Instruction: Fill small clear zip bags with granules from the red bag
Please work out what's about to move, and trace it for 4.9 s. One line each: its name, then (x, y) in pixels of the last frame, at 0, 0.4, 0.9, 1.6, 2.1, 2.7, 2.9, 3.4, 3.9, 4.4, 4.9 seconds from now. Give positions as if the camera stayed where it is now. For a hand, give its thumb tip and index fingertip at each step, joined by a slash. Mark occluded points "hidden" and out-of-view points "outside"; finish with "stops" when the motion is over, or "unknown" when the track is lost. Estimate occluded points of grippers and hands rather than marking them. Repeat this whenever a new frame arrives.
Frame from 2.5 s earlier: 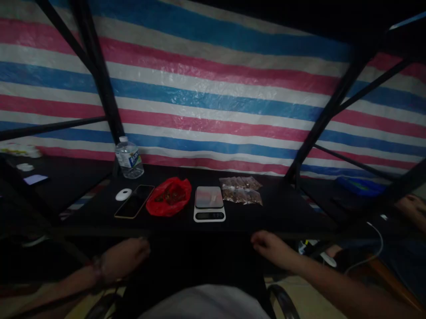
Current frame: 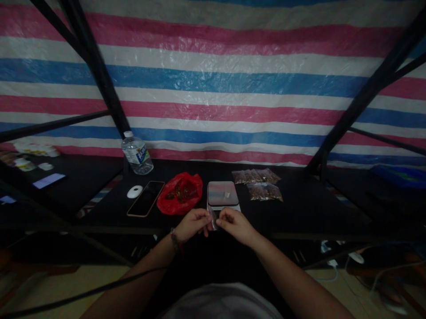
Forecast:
small clear zip bag of granules: (213, 219) (215, 225) (217, 227) (218, 223) (229, 217) (233, 192) (233, 179) (238, 158) (232, 163) (219, 179) (219, 180)
red plastic bag of granules: (180, 193) (180, 193) (180, 193) (180, 193) (180, 193) (180, 193) (180, 193) (186, 179) (194, 167) stops
white digital scale: (223, 198) (223, 198) (223, 198) (223, 198) (223, 197) (222, 184) stops
left hand: (214, 218)/(211, 225) (219, 226)/(215, 231) (218, 225)/(214, 231) (189, 209)/(184, 215) (212, 219)/(210, 204) (220, 198)/(218, 184) (214, 200)/(214, 182) (185, 193)/(186, 182) (216, 179)/(214, 182) (222, 190)/(215, 195) (223, 189)/(218, 195)
right hand: (216, 221)/(221, 224) (213, 235)/(215, 237) (215, 226)/(217, 236) (219, 220)/(225, 228) (235, 212)/(238, 221) (242, 187)/(241, 196) (241, 175)/(242, 184) (243, 161)/(244, 165) (236, 171)/(236, 177) (220, 194)/(225, 197) (216, 194)/(224, 197)

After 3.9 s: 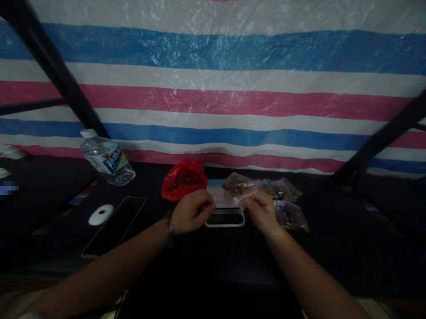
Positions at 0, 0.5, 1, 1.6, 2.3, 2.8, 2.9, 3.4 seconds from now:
small clear zip bag of granules: (240, 188) (219, 210) (219, 209) stops
left hand: (213, 207)/(211, 208) (222, 225)/(213, 229) (224, 221)/(217, 228) (224, 225)/(217, 229) (222, 221)/(216, 229) (221, 221)/(215, 230) (220, 220)/(216, 231) (219, 218)/(214, 227)
right hand: (246, 197)/(245, 205) (219, 230)/(227, 236) (214, 229)/(226, 232) (214, 234)/(222, 232) (214, 231)/(225, 228) (217, 226)/(226, 229) (220, 224)/(226, 229) (224, 220)/(225, 224)

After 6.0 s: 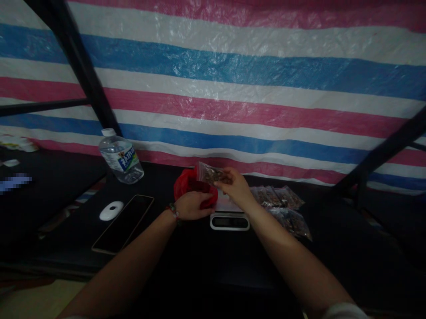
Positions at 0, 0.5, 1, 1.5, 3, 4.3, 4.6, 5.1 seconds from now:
small clear zip bag of granules: (212, 175) (202, 183) (201, 182) (200, 181) (208, 177) (206, 177) (206, 176) (206, 182)
left hand: (213, 211)/(211, 204) (212, 201)/(210, 202) (205, 195)/(198, 169) (203, 193)/(196, 168) (202, 185)/(197, 171) (198, 181)/(197, 184) (202, 182)/(197, 186) (199, 181)/(196, 187)
right hand: (214, 184)/(218, 173) (206, 179)/(204, 179) (208, 176)/(207, 178) (207, 176)/(207, 178) (217, 172)/(214, 172) (215, 172)/(217, 182) (218, 170)/(217, 178) (216, 174)/(214, 176)

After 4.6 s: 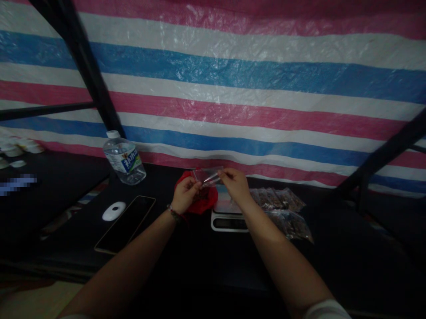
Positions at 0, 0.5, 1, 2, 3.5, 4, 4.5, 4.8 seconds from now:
small clear zip bag of granules: (208, 177) (207, 183) (206, 185) (268, 186) (268, 234) stops
small clear zip bag of granules: (281, 222) (281, 222) (281, 222) (281, 222) (291, 228) (235, 214) (203, 207) (211, 205)
left hand: (203, 183)/(199, 188) (200, 182)/(197, 188) (199, 181)/(198, 184) (208, 193)/(209, 196) (209, 194)/(210, 192) (208, 194)/(210, 192) (199, 187)/(203, 196) (209, 200)/(207, 203)
right hand: (219, 172)/(218, 179) (217, 175)/(215, 178) (216, 178)/(214, 175) (272, 181)/(272, 180) (299, 227)/(293, 204) unknown

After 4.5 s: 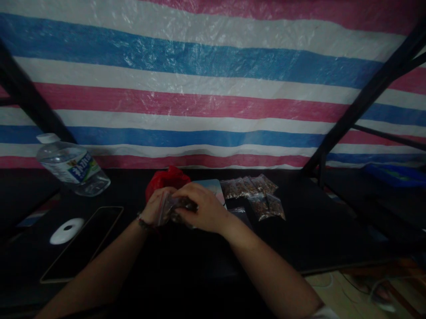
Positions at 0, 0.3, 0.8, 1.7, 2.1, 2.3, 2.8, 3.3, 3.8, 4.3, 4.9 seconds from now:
small clear zip bag of granules: (174, 208) (183, 205) (181, 190) (183, 193) (183, 193) (184, 193) (186, 196) (184, 194) (185, 195) (186, 197) (185, 199)
left hand: (169, 187)/(176, 196) (179, 200)/(180, 203) (178, 193)/(180, 196) (186, 201)/(185, 208) (185, 200)/(184, 207) (185, 200)/(185, 208) (186, 204)/(180, 213) (185, 200)/(183, 208) (187, 201)/(183, 210) (187, 202)/(181, 212) (185, 202)/(179, 216)
right hand: (177, 210)/(167, 201) (188, 207)/(186, 198) (182, 211)/(181, 197) (187, 203)/(182, 204) (187, 205)/(184, 198) (186, 206)/(184, 198) (188, 204)/(185, 208) (186, 206)/(184, 198) (186, 205)/(184, 203) (187, 204)/(186, 207) (183, 208)/(185, 210)

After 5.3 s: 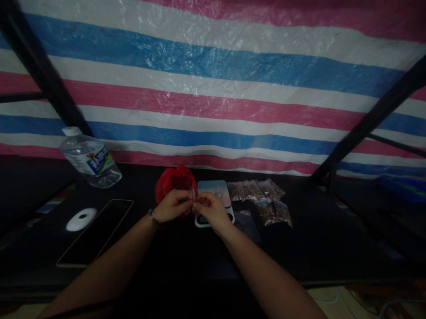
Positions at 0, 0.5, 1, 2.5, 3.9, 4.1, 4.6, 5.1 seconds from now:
small clear zip bag of granules: (193, 197) (194, 193) (195, 192) (196, 188) (181, 183) (179, 179) stops
left hand: (195, 203)/(191, 210) (196, 199)/(194, 206) (196, 199)/(194, 205) (183, 191)/(187, 191) (187, 193)/(181, 169) (185, 190)/(178, 167) stops
right hand: (193, 205)/(195, 202) (192, 205)/(192, 198) (197, 200)/(194, 198) (201, 201)/(208, 180) (181, 177)/(178, 172) (183, 179)/(180, 169) (189, 172)/(184, 168) (188, 174)/(185, 176)

